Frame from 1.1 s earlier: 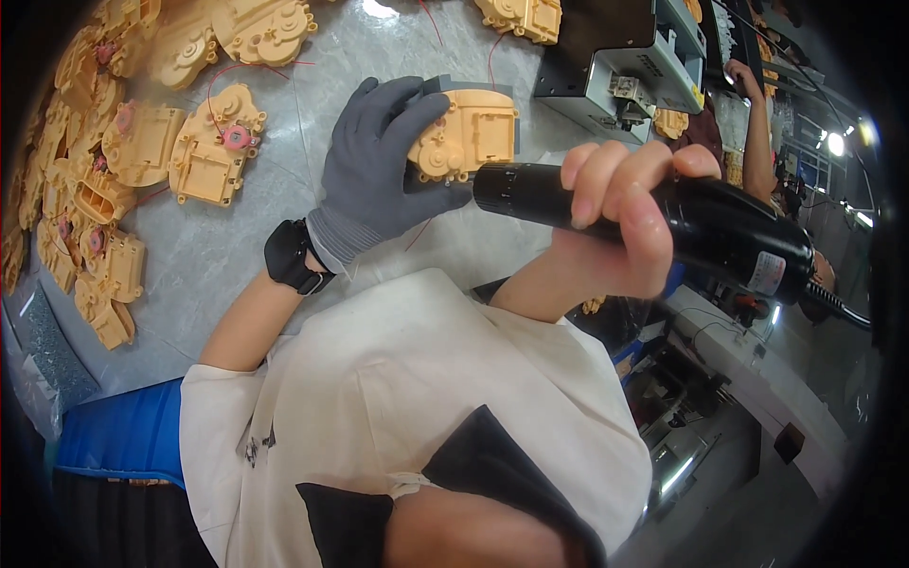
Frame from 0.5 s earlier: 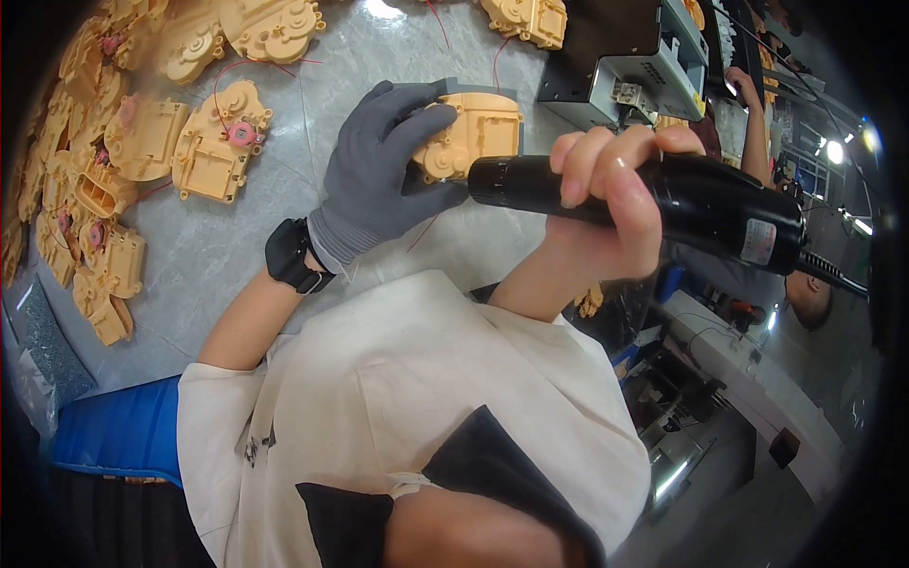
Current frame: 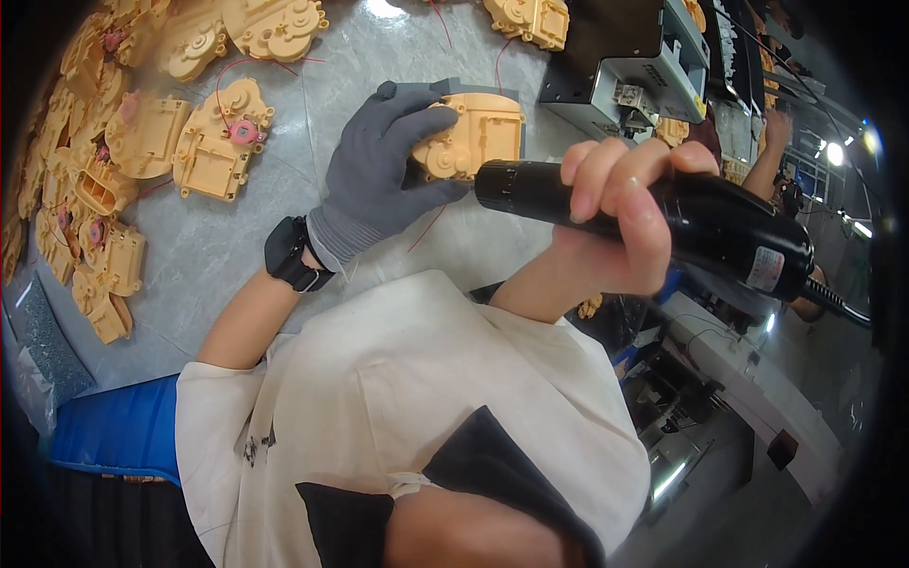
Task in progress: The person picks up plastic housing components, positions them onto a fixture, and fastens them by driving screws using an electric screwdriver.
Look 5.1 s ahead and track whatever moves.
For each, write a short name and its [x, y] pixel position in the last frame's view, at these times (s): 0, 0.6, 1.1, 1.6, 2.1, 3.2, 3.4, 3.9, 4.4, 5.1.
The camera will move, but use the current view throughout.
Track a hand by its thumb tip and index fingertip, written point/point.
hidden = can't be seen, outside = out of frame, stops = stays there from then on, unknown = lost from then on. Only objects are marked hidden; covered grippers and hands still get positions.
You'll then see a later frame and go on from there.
black electric screwdriver: [646, 212] [638, 217] [629, 210] [642, 224] [628, 216] [711, 268] [751, 181] [700, 253] [685, 111] [645, 84]
left hand: [455, 181]/[454, 113] [453, 184]/[456, 115] [459, 186]/[457, 112] [455, 185]/[454, 124] [455, 190]/[454, 124] [448, 183]/[447, 120] [450, 181]/[449, 117] [450, 181]/[440, 92] [453, 183]/[441, 95] [448, 186]/[439, 103]
right hand: [637, 194]/[696, 138] [596, 185]/[681, 135] [594, 184]/[677, 132] [635, 208]/[709, 153] [601, 196]/[681, 145] [713, 240]/[754, 220] [743, 137]/[766, 146] [685, 212]/[746, 170] [596, 79]/[711, 56] [564, 41]/[632, 0]

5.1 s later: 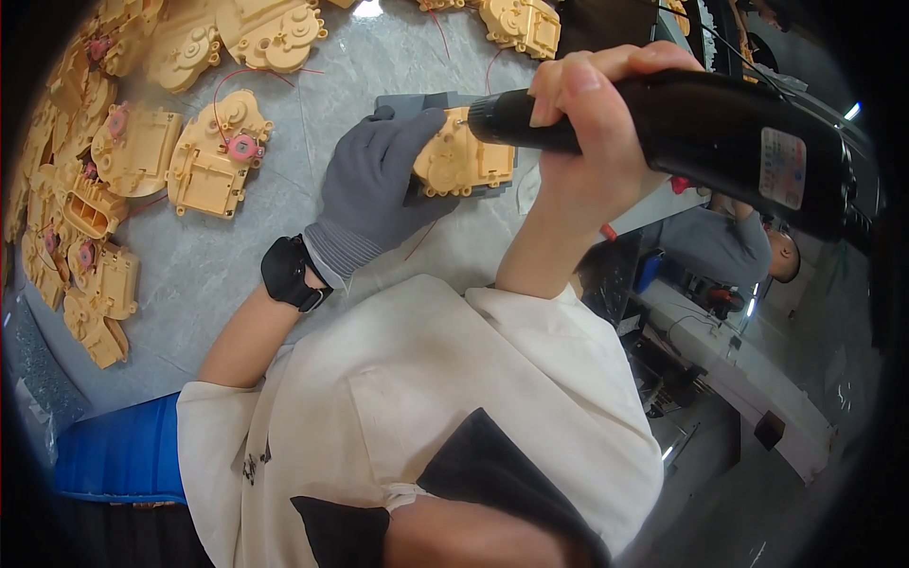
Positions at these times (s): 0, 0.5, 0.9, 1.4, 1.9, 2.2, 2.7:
black electric screwdriver: [653, 125] [664, 113] [731, 182] [701, 252] [676, 232] [667, 228] [686, 282]
tan plastic housing: [464, 149] [465, 153] [471, 147] [475, 145] [473, 147] [471, 144] [466, 122]
left hand: [445, 196]/[441, 117] [445, 193]/[448, 117] [444, 190]/[472, 121] [454, 187]/[468, 109] [449, 192]/[458, 110] [450, 189]/[460, 108] [460, 98]/[441, 59]
right hand: [584, 79]/[650, 45] [577, 70]/[645, 49] [737, 160]/[753, 156] [682, 224]/[728, 192] [632, 191]/[680, 165] [602, 176]/[643, 168] [694, 261]/[713, 244]

